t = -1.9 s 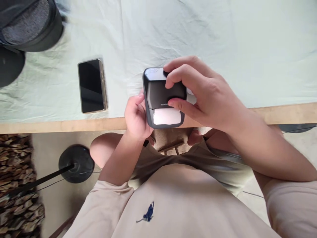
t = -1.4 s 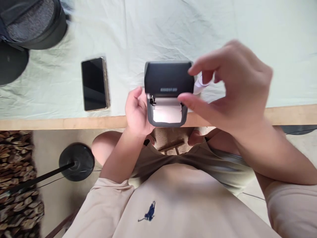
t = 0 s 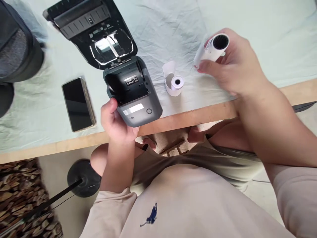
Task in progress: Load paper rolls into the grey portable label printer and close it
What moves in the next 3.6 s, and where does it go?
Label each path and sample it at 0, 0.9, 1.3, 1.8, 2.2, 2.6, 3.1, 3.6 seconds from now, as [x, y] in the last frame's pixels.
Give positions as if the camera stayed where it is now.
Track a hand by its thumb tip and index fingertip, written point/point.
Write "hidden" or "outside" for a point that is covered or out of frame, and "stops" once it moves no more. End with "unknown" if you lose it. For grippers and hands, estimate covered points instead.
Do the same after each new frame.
grey portable label printer: [132, 89] [134, 91] [133, 93] [134, 92] [138, 93] [138, 95] [140, 95] [140, 97]
thin paper roll with wide black core: [212, 51] [202, 69] stops
thick paper roll with narrow core: [174, 84] [169, 79] [183, 71] [177, 70] [169, 67] [168, 67] [141, 88] [135, 84]
left hand: [112, 90]/[127, 90] [115, 92]/[126, 95] [115, 92]/[127, 105] [116, 92]/[125, 100] [124, 95]/[133, 90] [125, 95]/[133, 94] [129, 94]/[138, 90] [125, 93]/[137, 90]
right hand: [198, 71]/[206, 50] [173, 94]/[161, 81] [179, 72]/[169, 54] [174, 62]/[169, 51] [169, 87]/[160, 52] [163, 76]/[159, 48] [155, 88]/[140, 87] [143, 87]/[148, 89]

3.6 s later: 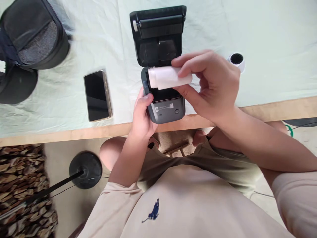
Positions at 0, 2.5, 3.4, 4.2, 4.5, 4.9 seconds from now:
grey portable label printer: [162, 93] [171, 93] [164, 95] [166, 94] [168, 97] [162, 94]
thick paper roll with narrow core: [169, 77] [172, 109] [169, 114] [169, 97] [172, 98] [190, 84]
right hand: [172, 82]/[176, 85] [171, 97]/[175, 66] [167, 97]/[163, 64] [173, 86]/[184, 86] [171, 100]/[172, 93] [194, 94]/[191, 78]

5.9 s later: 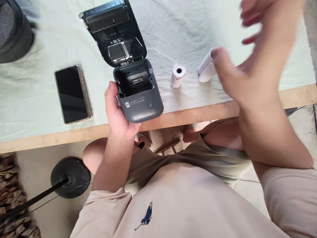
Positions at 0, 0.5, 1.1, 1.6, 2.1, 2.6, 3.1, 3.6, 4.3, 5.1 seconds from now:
grey portable label printer: [137, 88] [140, 89] [140, 91] [145, 95] [145, 94] [143, 99] [144, 95] [147, 92] [147, 94] [146, 90]
thin paper roll with wide black core: [207, 66] [221, 48] [211, 17] [141, 91] [143, 103] [145, 118] [148, 112] [147, 92] [159, 94] [208, 56]
left hand: [110, 75]/[132, 75] [114, 76]/[139, 74] [117, 79]/[138, 74] [126, 82]/[135, 83] [144, 98]/[137, 82] [130, 92]/[136, 80] [123, 87]/[132, 97] [116, 83]/[136, 88] [132, 89]/[141, 87] [121, 81]/[136, 86]
right hand: [207, 62]/[212, 31] [214, 63]/[225, 23] [214, 25]/outside [157, 87]/[150, 94] [162, 78]/[151, 31] [152, 98]/[140, 89] [156, 96]/[149, 90] [158, 67]/[166, 72] [171, 94]/[152, 68] [184, 83]/[182, 55]

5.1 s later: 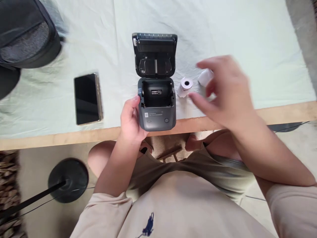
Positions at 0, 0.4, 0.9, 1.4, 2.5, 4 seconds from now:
thick paper roll with narrow core: [185, 87] [185, 83] [197, 82] [192, 73] [155, 105] [162, 118]
left hand: [136, 90]/[149, 95] [135, 95]/[146, 97] [132, 92]/[146, 94] [140, 93]/[151, 94] [141, 98]/[148, 93] [140, 99]/[140, 101]
right hand: [192, 94]/[191, 71] [181, 97]/[177, 71] [186, 84]/[181, 76] [180, 86]/[179, 51] [158, 114]/[158, 120] [168, 106]/[162, 79]

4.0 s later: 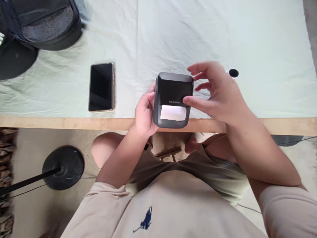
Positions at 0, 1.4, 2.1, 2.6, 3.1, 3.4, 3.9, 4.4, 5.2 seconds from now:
thin paper roll with wide black core: [232, 74] [232, 74] [232, 74] [238, 67] [200, 78] [173, 90] [173, 94] [175, 102] [176, 117]
thick paper roll with narrow core: [173, 113] [216, 72] [200, 86] stops
left hand: [155, 91]/[156, 93] [156, 87]/[164, 89] [153, 84]/[163, 87] [152, 84]/[164, 83] [163, 87]/[168, 84] [161, 88]/[167, 87] [161, 88]/[167, 88] [176, 105]/[166, 85] [154, 91]/[159, 89]
right hand: [183, 101]/[182, 74] [208, 85]/[212, 65] [226, 79]/[238, 53] [229, 73]/[238, 51] [193, 90]/[193, 60] [184, 88]/[180, 94] [182, 91]/[177, 97] [205, 70]/[214, 48] [181, 97]/[172, 87]

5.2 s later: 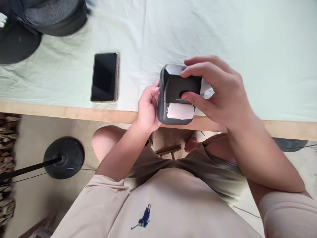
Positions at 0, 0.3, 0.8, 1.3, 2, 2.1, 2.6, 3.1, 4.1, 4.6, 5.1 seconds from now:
grey portable label printer: [179, 94] [181, 92] [179, 91] [182, 93] [180, 88] [180, 87] [179, 88] [180, 88] [180, 89] [179, 92] [180, 93]
thin paper roll with wide black core: [180, 112] [180, 109] [183, 92] [187, 97] [237, 70] [240, 68] [245, 66] stops
thick paper roll with narrow core: [205, 86] [205, 86] [205, 86] [205, 86] [205, 86] [205, 86] [201, 78] [233, 56] [182, 93] [182, 104] [181, 105]
left hand: [159, 83]/[164, 81] [164, 82]/[164, 83] [162, 78]/[172, 83] [182, 87]/[177, 81] [174, 78]/[174, 76] [174, 78]/[174, 76] [173, 79]/[173, 77] [176, 80]/[174, 78] [186, 100]/[162, 65] [162, 76]/[170, 71] [164, 85]/[167, 71]
right hand: [188, 90]/[179, 79] [191, 99]/[186, 77] [198, 86]/[194, 83] [193, 96]/[184, 82] [230, 81]/[238, 65] [233, 81]/[242, 63] [194, 91]/[195, 67] [217, 76]/[230, 30] [214, 61]/[225, 14] [182, 93]/[179, 70] [191, 98]/[187, 68]

